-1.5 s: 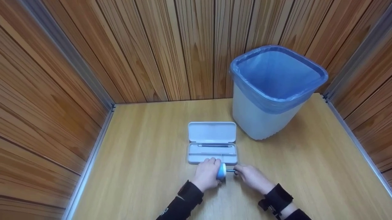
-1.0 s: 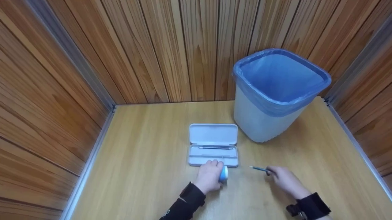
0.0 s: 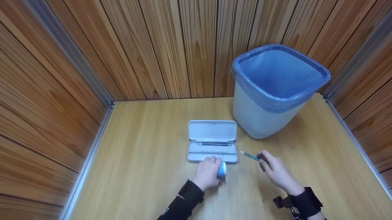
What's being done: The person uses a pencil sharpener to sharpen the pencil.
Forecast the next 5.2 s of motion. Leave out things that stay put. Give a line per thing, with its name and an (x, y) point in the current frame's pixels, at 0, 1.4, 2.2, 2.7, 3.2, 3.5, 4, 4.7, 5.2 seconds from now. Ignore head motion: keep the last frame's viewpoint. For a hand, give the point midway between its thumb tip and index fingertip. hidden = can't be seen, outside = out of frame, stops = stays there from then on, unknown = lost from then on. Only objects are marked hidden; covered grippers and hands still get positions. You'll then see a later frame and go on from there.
short green pencil: (252, 157) (238, 171) (229, 169) (229, 169) (242, 171) (240, 170) stops
left hand: (222, 173) (223, 173) (224, 172) (226, 169) (205, 157) (204, 159) (204, 158) (204, 185) (202, 171)
right hand: (261, 161) (247, 173) (235, 170) (234, 169) (213, 170) stops

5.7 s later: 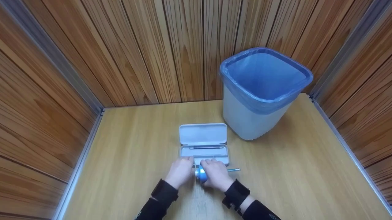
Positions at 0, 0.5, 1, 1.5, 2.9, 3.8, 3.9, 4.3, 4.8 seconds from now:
left hand: (195, 163) (196, 186) (195, 187) (194, 168) (196, 186) (194, 168) (194, 172) (196, 190) (194, 181)

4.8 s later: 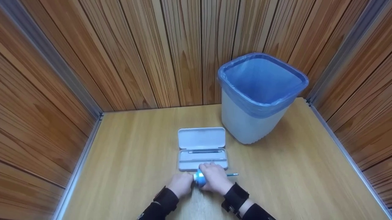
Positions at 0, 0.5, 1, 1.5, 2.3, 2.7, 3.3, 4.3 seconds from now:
left hand: (193, 185) (193, 169) (194, 180) (194, 195) (193, 168) (194, 180) (193, 189) (192, 179)

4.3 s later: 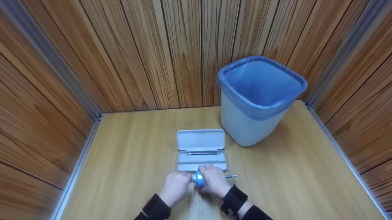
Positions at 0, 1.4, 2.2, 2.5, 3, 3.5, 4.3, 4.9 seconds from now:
left hand: (191, 181) (191, 172) (193, 194) (191, 177) (191, 176) (191, 192) (193, 187) (192, 186)

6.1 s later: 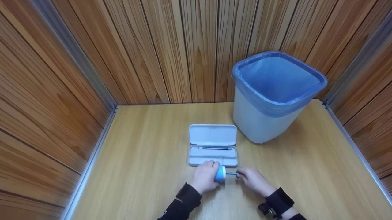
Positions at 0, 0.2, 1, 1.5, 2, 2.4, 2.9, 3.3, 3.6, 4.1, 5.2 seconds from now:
short green pencil: (232, 174) (238, 172) (232, 153) (212, 152) (215, 154) stops
black pencil with silver end: (215, 148) (215, 148) (215, 148) (215, 148) (214, 148) (216, 149) (219, 151) (218, 154) (210, 152) (224, 159) (242, 174)
left hand: (222, 176) (221, 176) (222, 176) (222, 176) (222, 176) (222, 176) (217, 156) (221, 154) (218, 156) (221, 159) (222, 174)
right hand: (239, 176) (247, 175) (240, 154) (220, 151) (224, 150) (227, 151) (226, 154) (226, 157) (233, 152) (236, 161) (252, 176)

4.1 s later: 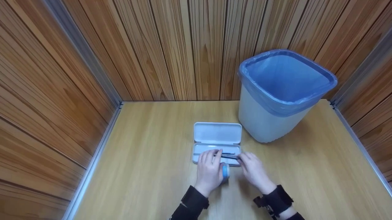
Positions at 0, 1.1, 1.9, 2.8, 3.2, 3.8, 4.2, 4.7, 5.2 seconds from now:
black pencil with silver end: (229, 157) (247, 173) (239, 171) (236, 171) (236, 171) (245, 172) stops
left hand: (226, 157) (226, 172) (226, 172) (226, 173) (227, 171) (207, 158) (208, 159) (208, 172) (207, 184)
right hand: (241, 160) (256, 176) (248, 174) (243, 172) (241, 172) (216, 171) stops

